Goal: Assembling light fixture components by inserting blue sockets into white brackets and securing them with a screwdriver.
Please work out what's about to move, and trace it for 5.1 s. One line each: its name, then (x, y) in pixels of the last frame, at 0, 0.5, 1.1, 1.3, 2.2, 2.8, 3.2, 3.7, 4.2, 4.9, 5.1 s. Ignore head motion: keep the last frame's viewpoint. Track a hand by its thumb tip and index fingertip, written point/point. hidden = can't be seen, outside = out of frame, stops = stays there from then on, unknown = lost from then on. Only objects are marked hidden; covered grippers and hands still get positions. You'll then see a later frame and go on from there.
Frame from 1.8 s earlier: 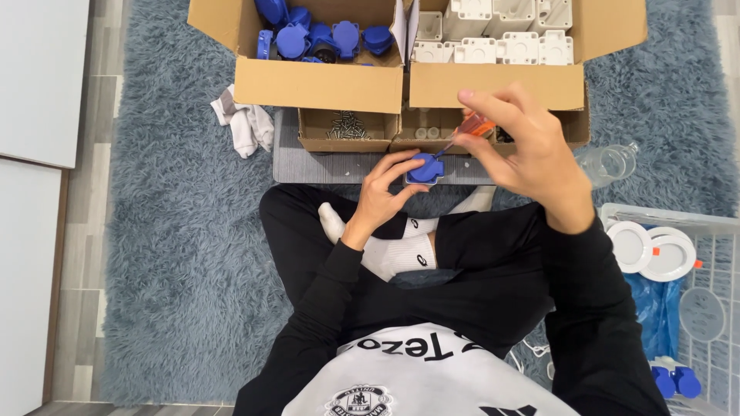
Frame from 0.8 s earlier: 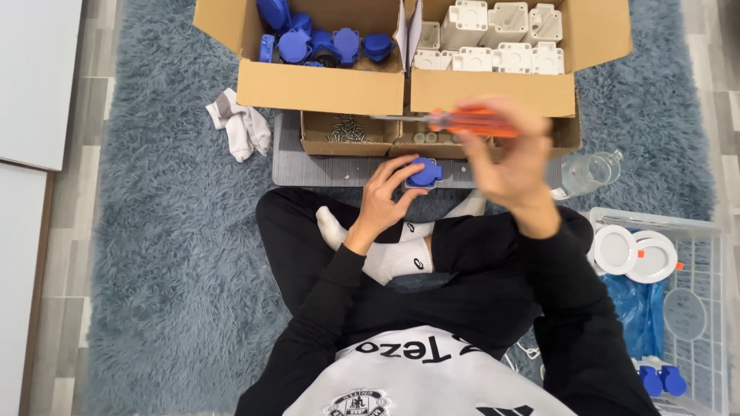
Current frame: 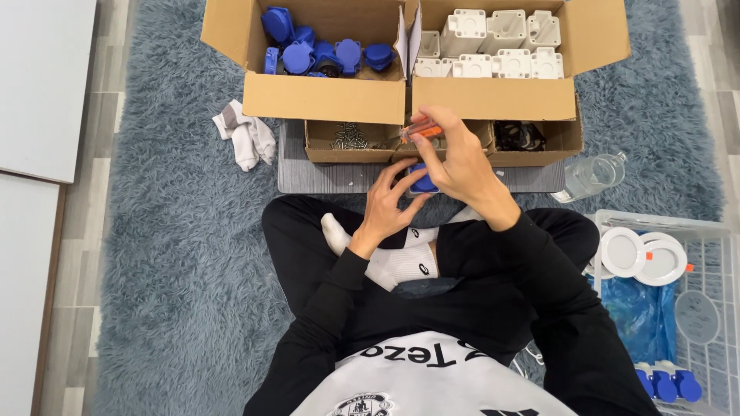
orange-handled screwdriver: (416, 132) (462, 139) (472, 156) (474, 155) (478, 149) (488, 166) (500, 176) (521, 157) (494, 165) (485, 170) (483, 166)
small metal screw: hidden (366, 140) (362, 156) (365, 152) (363, 138) (383, 166) (398, 194) (433, 190) stops
left hand: (429, 192)/(428, 168) (405, 193)/(397, 167) (361, 161)/(364, 145) (364, 158)/(368, 145) (356, 138)/(361, 133) (382, 167)/(389, 160) (395, 194)/(401, 190) (427, 208)/(417, 179) (428, 202)/(419, 183) stops
right hand: (414, 136)/(419, 106) (482, 140)/(518, 114) (514, 158)/(546, 136) (517, 157)/(550, 135) (519, 155)/(550, 137) (533, 167)/(563, 144) (534, 172)/(579, 138) (539, 149)/(596, 118) (505, 167)/(539, 126) (464, 170)/(493, 130) (495, 184)/(498, 123)

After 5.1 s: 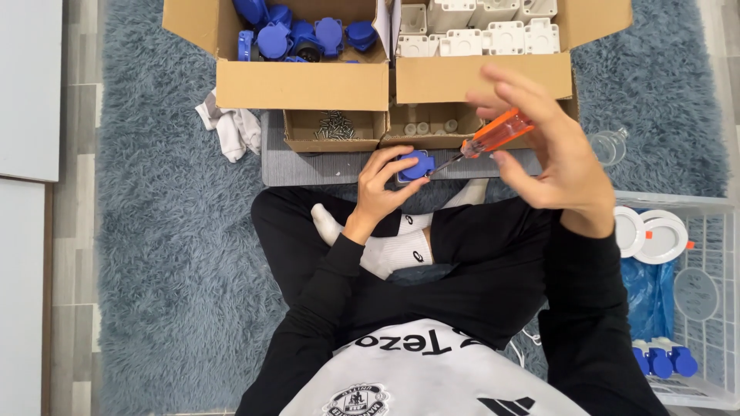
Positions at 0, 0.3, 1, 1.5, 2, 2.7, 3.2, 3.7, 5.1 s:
orange-handled screwdriver: (481, 141) (475, 140) (477, 151) (479, 149) (475, 151) (468, 152) (474, 146) (464, 160) (457, 161)
right hand: (494, 160)/(496, 92) (473, 154)/(487, 102) (493, 165)/(478, 103) (445, 131)/(479, 100) (475, 167)/(479, 106) (487, 163)/(474, 96) (438, 130)/(474, 96) (475, 172)/(462, 118) (468, 171)/(451, 141)

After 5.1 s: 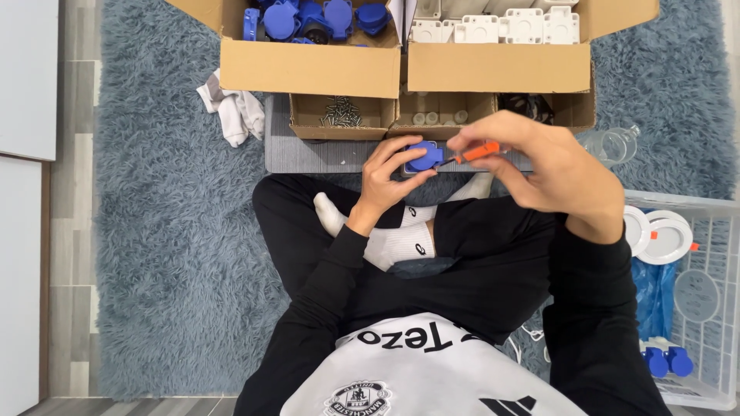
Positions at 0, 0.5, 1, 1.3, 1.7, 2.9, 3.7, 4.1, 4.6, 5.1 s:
orange-handled screwdriver: (469, 154) (478, 137) (448, 126) (430, 123) (437, 139) (468, 139) (462, 193) (455, 198) (449, 205) (456, 204)
blue socket on white bracket: (423, 157) (421, 158) (422, 159) (418, 157) (408, 165) (425, 149) stops
small metal screw: hidden hidden hidden hidden hidden (366, 110) (363, 180) (358, 188) (356, 189) (368, 199)
left hand: (432, 173)/(424, 151) (432, 174)/(424, 151) (434, 171)/(427, 150) (434, 175)/(426, 153) (432, 179)/(423, 159) (355, 143)/(334, 113) (358, 182)/(356, 175) (350, 188)/(347, 183) (347, 188)/(344, 182) (363, 199)/(358, 195)
right hand: (480, 164)/(464, 132) (470, 137)/(499, 92) (458, 129)/(497, 111) (428, 131)/(452, 113) (413, 137)/(437, 125) (495, 152)/(536, 143) (496, 198)/(523, 188) (486, 202)/(513, 194) (470, 210)/(500, 207) (481, 208)/(512, 196)

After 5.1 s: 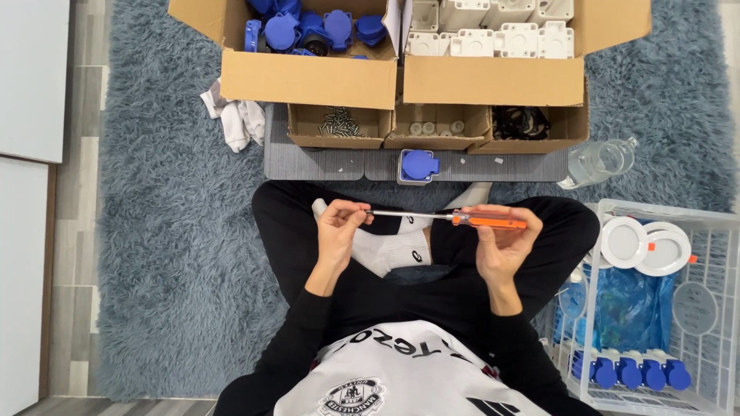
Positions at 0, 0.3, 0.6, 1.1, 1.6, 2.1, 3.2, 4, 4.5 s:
orange-handled screwdriver: (456, 218) (433, 215) (420, 218) (354, 187) (373, 156) (411, 151) (423, 163) (407, 145) (415, 159)
blue socket on white bracket: (417, 166) (417, 166) (417, 166) (425, 170) (425, 170) (427, 177) (424, 180) stops
small metal screw: (369, 211) (375, 224) (380, 217) (394, 202) (413, 181) (419, 194) hidden hidden hidden
left hand: (364, 211)/(359, 207) (406, 232)/(397, 201) (422, 228)/(423, 202) (377, 194)/(336, 164) (392, 168)/(347, 132) (426, 162)/(425, 126) (424, 160)/(453, 131) (421, 162)/(430, 114) (417, 156)/(439, 124)
right hand: (480, 223)/(511, 212) (435, 220)/(464, 192) (406, 221)/(420, 196) (415, 183)/(432, 158) (408, 188)/(426, 162) stops

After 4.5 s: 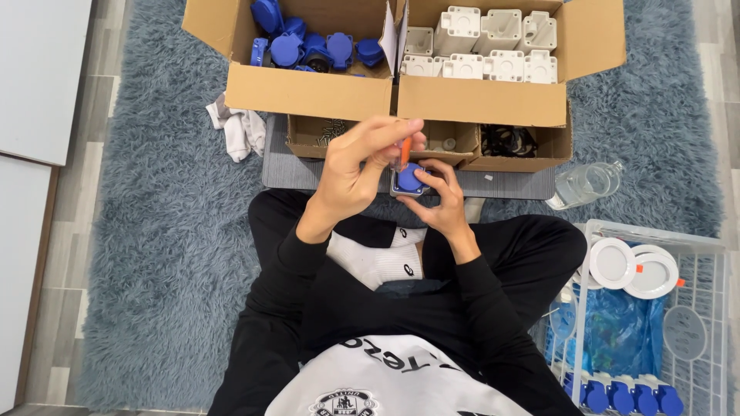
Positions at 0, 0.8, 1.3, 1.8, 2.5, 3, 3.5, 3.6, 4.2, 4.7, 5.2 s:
orange-handled screwdriver: (402, 154) (398, 141) (405, 151) (407, 150) (408, 152) (409, 156) (413, 157) (410, 160) (408, 152) (297, 128) (312, 131)
left hand: (404, 151)/(424, 122) (417, 156)/(418, 114) (424, 165)/(427, 123) (422, 164)/(425, 122) (411, 154)/(430, 125) (412, 153)/(433, 125) (413, 158)/(434, 130) (426, 171)/(431, 130) (414, 163)/(423, 117) (315, 130)/(262, 112) (324, 131)/(295, 121)

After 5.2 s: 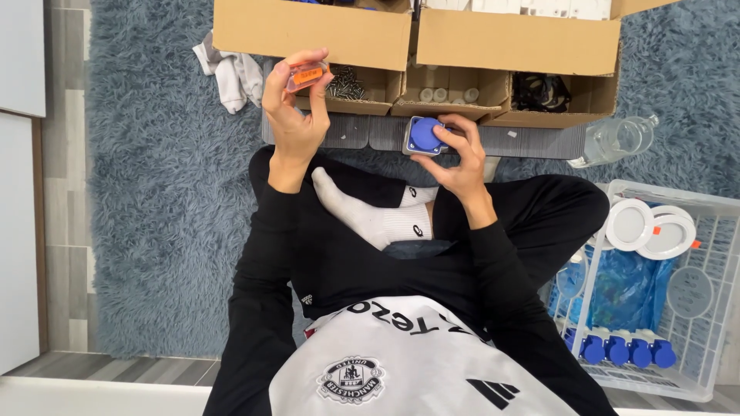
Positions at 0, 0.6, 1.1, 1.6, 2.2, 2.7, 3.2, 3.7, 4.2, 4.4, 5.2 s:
orange-handled screwdriver: (310, 76) (298, 106) (334, 184) (331, 184) (333, 182) (328, 183) (291, 134) (327, 104) (376, 83) (388, 76) (408, 57)
small metal screw: hidden (365, 81) (446, 183) (437, 183) (432, 185) (435, 188) (380, 132) (394, 129) (405, 125) (409, 124) (412, 126)
left hand: (324, 75)/(288, 65) (313, 105)/(222, 107) (330, 185)/(226, 162) (331, 184)/(235, 162) (332, 184)/(240, 159) (326, 187)/(228, 161) (305, 137)/(195, 114) (340, 110)/(274, 59) (391, 96)/(355, 32) (404, 94)/(381, 20) (429, 61)/(428, 9)
right hand: (412, 157)/(434, 128) (414, 155)/(435, 127) (463, 188)/(440, 166) (442, 189)/(432, 176) (435, 189)/(436, 177) (416, 198)/(427, 168) (403, 151)/(407, 148) (403, 150)/(412, 159) (405, 152)/(417, 166) stops

